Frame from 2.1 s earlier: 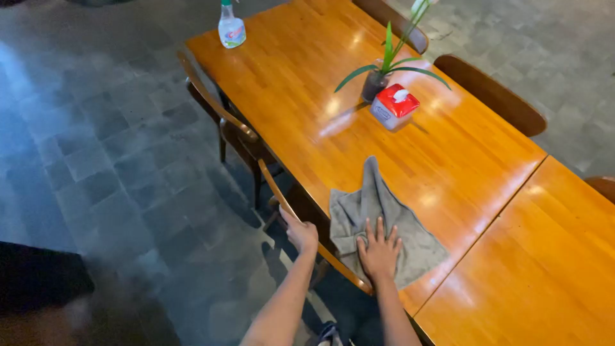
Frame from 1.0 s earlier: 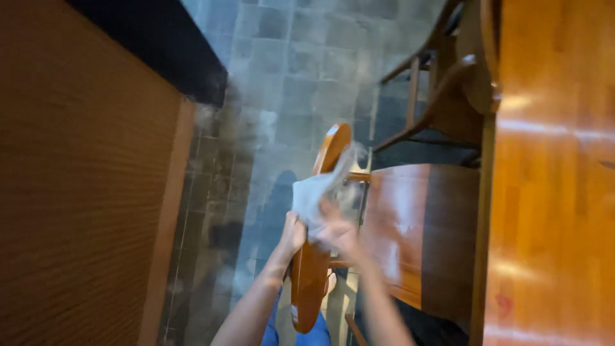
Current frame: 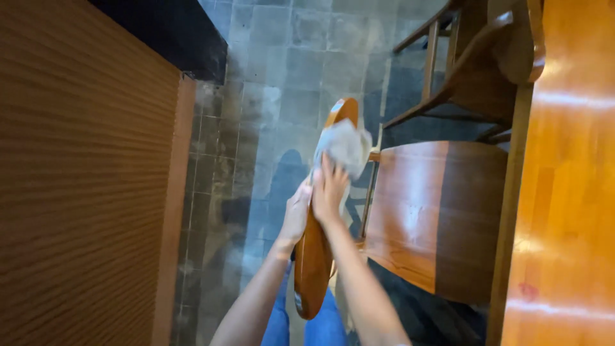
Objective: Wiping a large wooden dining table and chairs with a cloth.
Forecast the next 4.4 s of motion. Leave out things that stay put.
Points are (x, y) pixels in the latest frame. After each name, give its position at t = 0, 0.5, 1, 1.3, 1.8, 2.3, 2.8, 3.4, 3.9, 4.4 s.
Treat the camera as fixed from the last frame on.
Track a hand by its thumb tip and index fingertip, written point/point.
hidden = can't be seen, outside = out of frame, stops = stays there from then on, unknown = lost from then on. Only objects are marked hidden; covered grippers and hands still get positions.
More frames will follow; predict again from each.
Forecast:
gray cleaning cloth: (342, 152) (384, 202) (501, 212) (406, 224) (427, 233) outside (570, 180) (565, 179) (584, 208) (542, 210)
wooden chair with oval backrest: (332, 216) (325, 228) (352, 228) (376, 221) (442, 224) outside outside outside outside outside
left hand: (308, 186)/(316, 174) (293, 211)/(288, 190) (299, 209)/(293, 186) (312, 201)/(306, 176) (336, 194)/(328, 167) (422, 187)/(412, 160) (483, 160)/(464, 131) (494, 195)/(462, 155) (434, 214)/(430, 196) (459, 260)/(445, 217)
right hand: (318, 172)/(324, 152) (377, 226)/(362, 211) (470, 216)/(475, 190) (405, 235)/(394, 227) (413, 260)/(402, 237) (610, 263)/outside (536, 179)/(570, 165) (543, 183)/(576, 170) (557, 209)/(586, 196) (523, 219)/(550, 204)

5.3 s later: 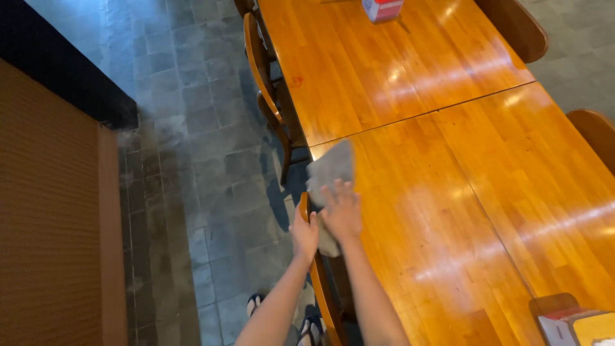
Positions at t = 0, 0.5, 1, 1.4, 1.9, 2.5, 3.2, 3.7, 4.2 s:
gray cleaning cloth: (331, 183) (493, 240) (431, 270) (499, 334) (414, 234) (421, 233) (399, 196) (401, 269) (286, 248)
wooden chair with oval backrest: (320, 279) (326, 291) (319, 298) (318, 324) (321, 333) (316, 331) (309, 328) (319, 330) outside
left hand: (313, 212)/(299, 200) (314, 217)/(303, 204) (305, 229)/(292, 219) (303, 258)/(294, 248) (302, 266)/(293, 255) (283, 254)/(278, 245) (274, 252)/(268, 244) (270, 250)/(276, 246) (277, 272)/(277, 261)
right hand: (328, 209)/(332, 185) (470, 244)/(493, 233) (419, 311)/(428, 278) outside/(489, 342) (408, 263)/(404, 251) (427, 235)/(436, 223) (395, 208)/(396, 191) (399, 282)/(397, 262) (286, 279)/(282, 256)

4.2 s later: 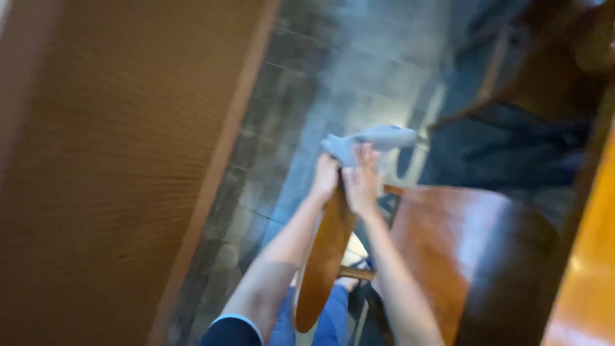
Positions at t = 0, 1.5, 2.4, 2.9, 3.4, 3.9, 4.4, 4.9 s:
gray cleaning cloth: (365, 142) (403, 147) (387, 248) (487, 274) outside (492, 224) (475, 315) outside
wooden chair with oval backrest: (332, 245) (384, 197) (403, 192) (435, 140) (458, 114) (466, 105) (464, 109) (461, 110)
left hand: (339, 157)/(345, 147) (377, 169)/(383, 160) (413, 162)/(411, 137) (456, 115)/(449, 88) (469, 90)/(468, 67) (470, 86)/(470, 67) (470, 89)/(468, 68) (493, 212)/(522, 190)
right hand: (345, 171)/(356, 147) (401, 157)/(396, 147) (370, 254)/(377, 258) (440, 257)/(475, 247) outside (463, 217)/(484, 213) (464, 288)/(483, 311) outside

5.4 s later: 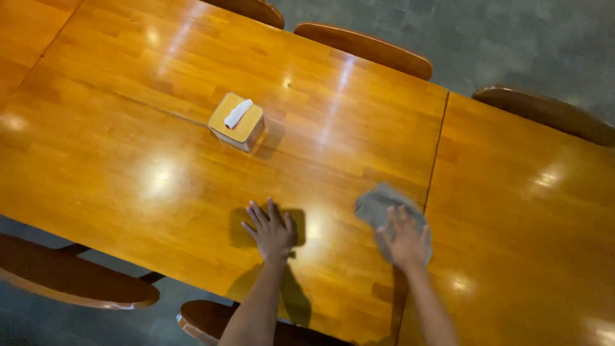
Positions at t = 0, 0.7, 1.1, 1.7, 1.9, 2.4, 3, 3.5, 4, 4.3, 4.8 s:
gray cleaning cloth: (392, 219) (339, 112) (438, 129) (270, 128) (270, 127) (322, 134) (284, 166) (375, 179) (310, 203) (333, 196) outside
wooden chair with oval backrest: (250, 329) (250, 329) (250, 329) (250, 329) (250, 329) (250, 329) (250, 329) (250, 329) (214, 265) (239, 306) outside
left hand: (286, 214)/(267, 198) (288, 209)/(269, 193) (280, 206)/(259, 191) (276, 211)/(255, 196) (279, 211)/(259, 197) (289, 210)/(267, 196) (273, 188)/(255, 177) (203, 236)/(163, 236) (211, 242)/(182, 243) (229, 288)/(205, 289) outside
right hand: (379, 231)/(391, 207) (326, 124)/(333, 104) (411, 123)/(430, 114) (241, 154)/(270, 104) (234, 149)/(248, 101) (304, 145)/(307, 119) (269, 182)/(270, 158) (349, 171)/(374, 162) (302, 222)/(300, 196) (310, 208)/(321, 192) outside/(221, 340)

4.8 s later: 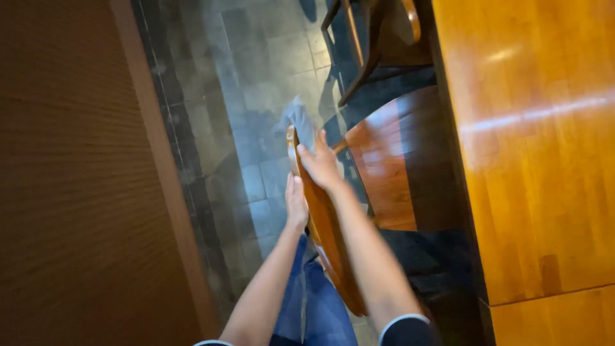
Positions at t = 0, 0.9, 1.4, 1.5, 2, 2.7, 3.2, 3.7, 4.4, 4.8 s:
gray cleaning cloth: (300, 125) (302, 175) (376, 266) (393, 192) (443, 89) (461, 173) (472, 226) (370, 199) (447, 140) (460, 124)
wooden chair with oval backrest: (327, 223) (320, 249) (323, 245) (325, 247) (307, 214) (309, 215) (318, 209) (339, 169) (412, 85) (420, 83)
left hand: (300, 179)/(298, 171) (287, 191)/(292, 179) (303, 198)/(296, 192) (302, 198)/(297, 194) (282, 183)/(279, 175) (287, 172)/(284, 166) (300, 165)/(296, 164) (337, 149)/(318, 134) (434, 93)/(411, 72) (438, 87)/(416, 74)
right hand: (309, 148)/(312, 138) (282, 178)/(290, 153) (383, 235)/(384, 237) (384, 197)/(394, 195) (434, 108)/(446, 93) (452, 167)/(464, 158) (458, 212)/(462, 216) (384, 198)/(385, 190) (423, 162)/(434, 152) (447, 140)/(444, 128)

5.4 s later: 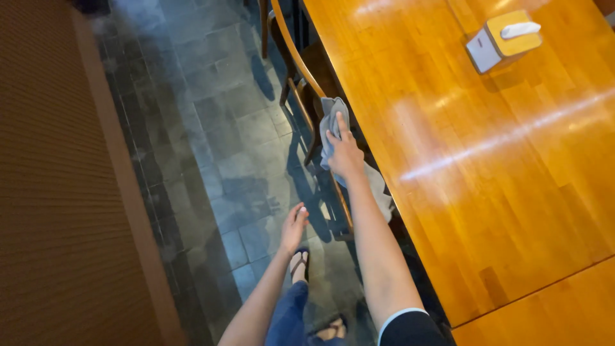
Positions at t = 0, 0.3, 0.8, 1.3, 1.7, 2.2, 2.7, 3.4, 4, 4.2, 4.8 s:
gray cleaning cloth: (346, 154) (333, 162) (367, 255) (343, 206) outside (341, 196) (431, 183) (392, 113) (519, 227) (526, 141) (525, 172)
left hand: (302, 209)/(302, 203) (305, 211)/(304, 205) (306, 215)/(308, 209) (302, 183)/(303, 177) (313, 155)/(311, 133) (317, 137)/(307, 116) (316, 135)/(306, 115) (314, 129)/(303, 109) (307, 131)/(296, 110) (312, 131)/(300, 109) (307, 138)/(295, 117)
right hand: (334, 159)/(326, 133) (335, 197)/(325, 163) (386, 254)/(385, 236) (329, 207)/(344, 190) (389, 341)/outside (312, 192)/(324, 178) (402, 162)/(429, 157) (356, 108)/(378, 90) (538, 195)/(552, 214) (507, 104)/(532, 113) (515, 140)/(536, 149)

